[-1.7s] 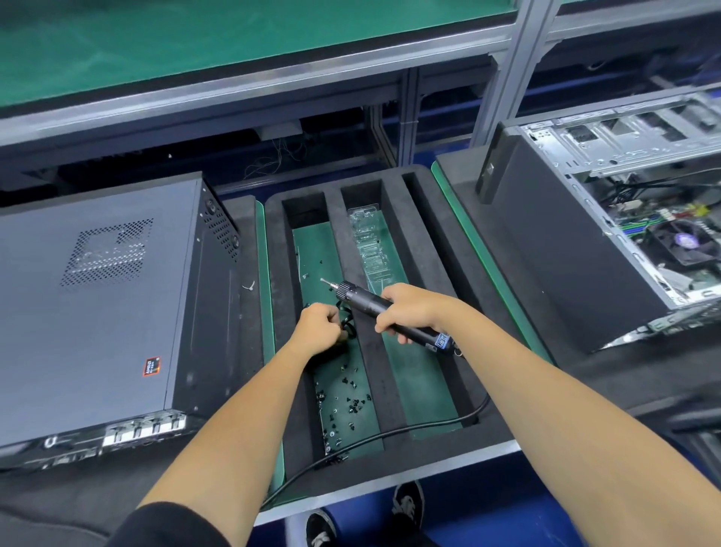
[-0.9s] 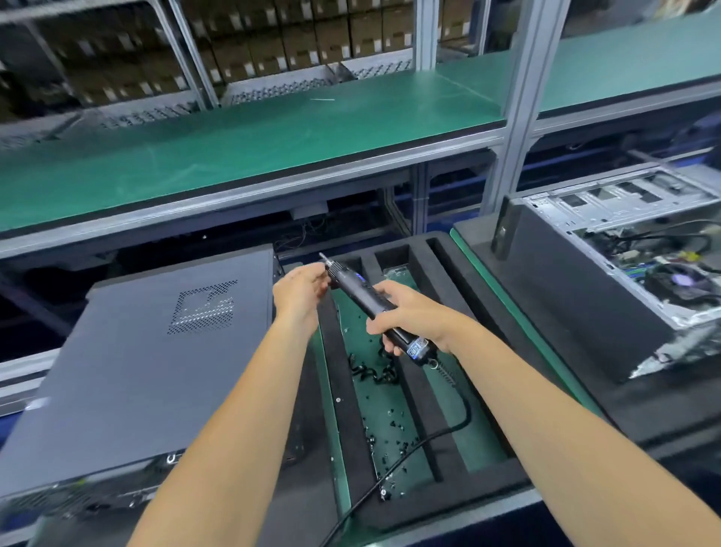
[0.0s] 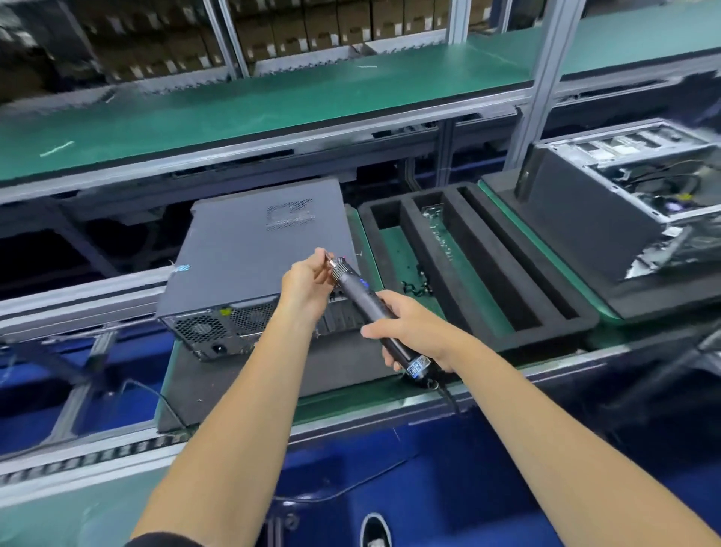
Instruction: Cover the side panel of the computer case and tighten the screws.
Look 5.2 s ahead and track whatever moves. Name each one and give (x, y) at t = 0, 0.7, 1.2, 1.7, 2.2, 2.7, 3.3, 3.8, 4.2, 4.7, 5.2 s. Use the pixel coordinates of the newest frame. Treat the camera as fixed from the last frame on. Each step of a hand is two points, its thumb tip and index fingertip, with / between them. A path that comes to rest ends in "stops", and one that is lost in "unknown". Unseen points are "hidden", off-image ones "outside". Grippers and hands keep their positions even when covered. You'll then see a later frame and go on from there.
black corded electric screwdriver: (376, 316) (374, 370) (378, 379) (379, 366) (376, 359) (374, 359) (363, 359) (362, 362) (395, 368) (451, 303) (441, 283)
small case screw: (328, 254) (334, 297) (342, 300) (346, 290) (344, 287) (347, 287) (343, 285) hidden hidden hidden hidden
left hand: (324, 251)/(330, 255) (333, 289)/(337, 295) (344, 301)/(345, 308) (350, 288)/(355, 292) (345, 289)/(352, 290) (348, 287)/(353, 291) (346, 293)/(347, 291) (351, 288)/(353, 289) (367, 283)/(379, 288) (400, 266)/(412, 269) (386, 286)/(392, 291)
right hand: (361, 329)/(365, 301) (351, 384)/(363, 349) (358, 391)/(364, 365) (361, 378)/(367, 349) (356, 370)/(364, 345) (355, 368)/(361, 341) (346, 369)/(347, 348) (340, 362)/(346, 352) (357, 362)/(370, 355) (437, 319)/(440, 299) (429, 294)/(432, 285)

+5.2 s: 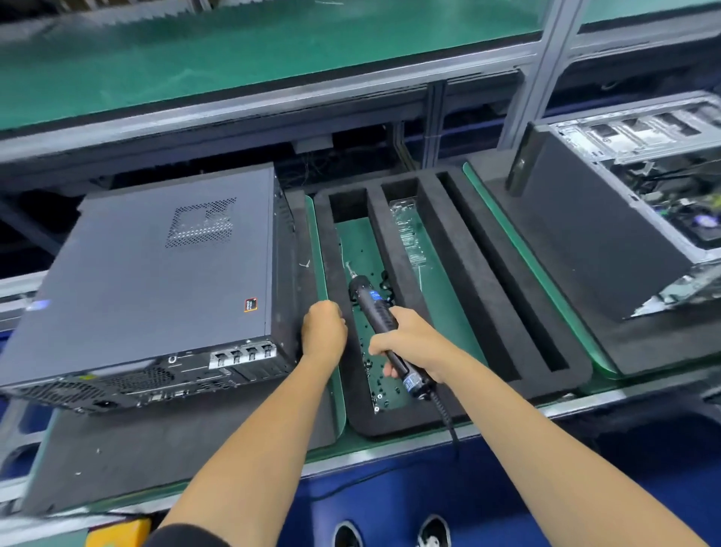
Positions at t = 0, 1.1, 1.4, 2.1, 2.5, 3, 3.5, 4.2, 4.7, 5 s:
black corded electric screwdriver: (389, 333) (239, 370) (61, 497) (48, 542) (48, 534) (45, 529) (27, 533) (17, 538) (24, 532) (18, 538)
small case screw: hidden (198, 254) (50, 350) (53, 406) (60, 393) (58, 388) (53, 390) (45, 392) stops
left hand: (329, 318)/(336, 325) (195, 249)/(196, 255) (44, 336)/(49, 347) (51, 400)/(58, 407) (59, 392)/(65, 394) (59, 386)/(64, 392) (51, 390)/(63, 392) (47, 394)/(56, 397) stops
right hand: (372, 351)/(378, 334) (214, 402)/(228, 371) (15, 544)/(57, 485) outside/(47, 533) outside/(41, 523) outside/(38, 513) outside/(25, 517) outside/(11, 522) outside/(23, 507) outside/(12, 520)

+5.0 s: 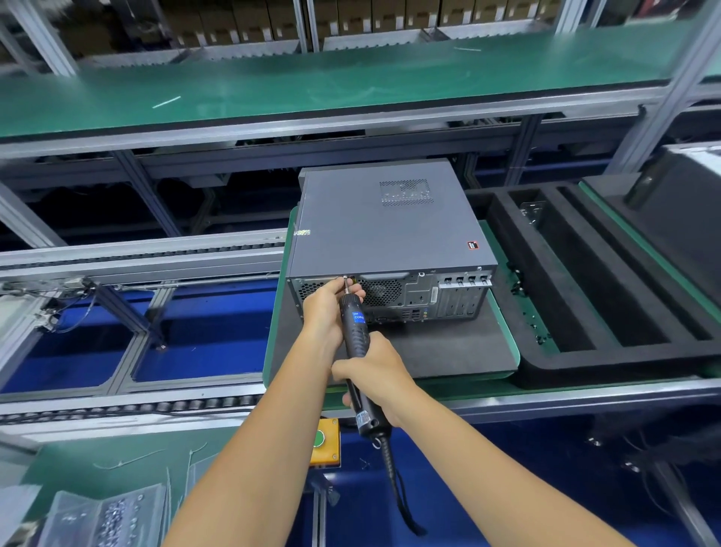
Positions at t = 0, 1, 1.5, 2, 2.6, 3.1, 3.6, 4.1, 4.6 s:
right hand: (334, 374)/(349, 350) (339, 369)/(352, 346) (329, 369)/(346, 347) (353, 367)/(341, 347) (347, 360)/(344, 334) (355, 365)/(340, 355) (374, 358)/(351, 336) (364, 362)/(355, 373) (387, 396)/(349, 358)

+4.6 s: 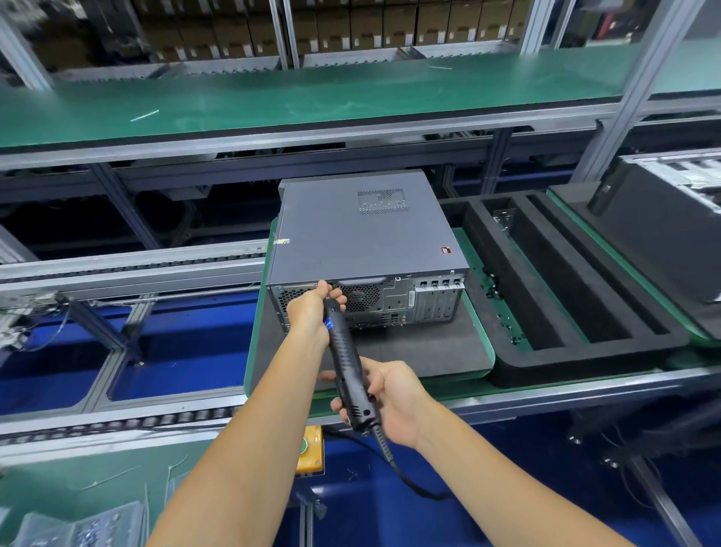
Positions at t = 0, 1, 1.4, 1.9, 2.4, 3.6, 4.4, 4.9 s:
black corded electric screwdriver: (347, 362) (344, 366) (342, 366) (341, 365) (336, 365) (331, 364) (324, 364) (342, 361)
right hand: (365, 396)/(328, 362) (316, 392)/(333, 372) (318, 402)/(332, 372) (315, 399)/(327, 368) (309, 395)/(321, 369) (304, 375)/(314, 361) (307, 365)/(309, 355) (350, 365)/(319, 337)

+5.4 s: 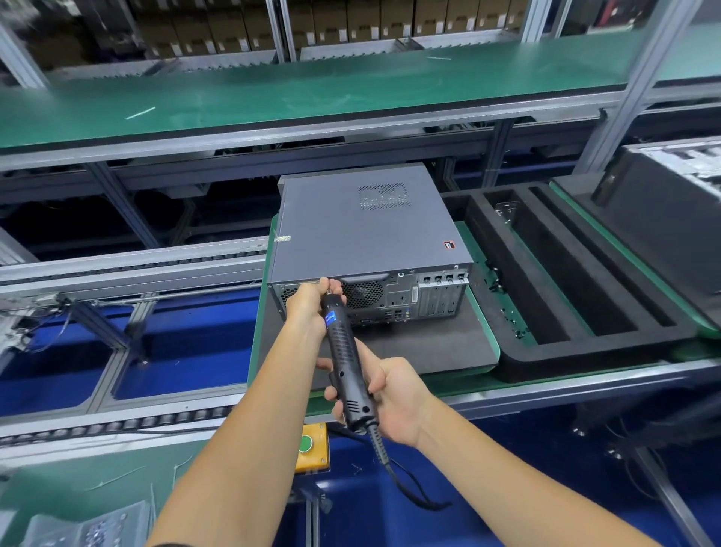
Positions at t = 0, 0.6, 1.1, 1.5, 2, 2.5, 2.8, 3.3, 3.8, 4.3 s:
black corded electric screwdriver: (346, 360) (341, 360) (335, 361) (334, 360) (337, 359) (348, 347) (367, 322) (397, 251) (474, 209) (467, 266)
left hand: (332, 283)/(334, 283) (334, 281)/(337, 282) (328, 285)/(337, 286) (327, 285)/(337, 283) (333, 283)/(335, 283) (330, 259)/(335, 265) (341, 234)/(353, 241) (370, 166)/(391, 187) (448, 191)/(451, 207) (469, 191)/(479, 189)
right hand: (367, 391)/(322, 332) (312, 392)/(332, 346) (306, 380)/(318, 358) (304, 378)/(316, 353) (310, 379)/(322, 354) (315, 352)/(330, 337) (340, 316)/(353, 309) (376, 245)/(386, 240) (461, 203)/(462, 208) (455, 246)/(460, 245)

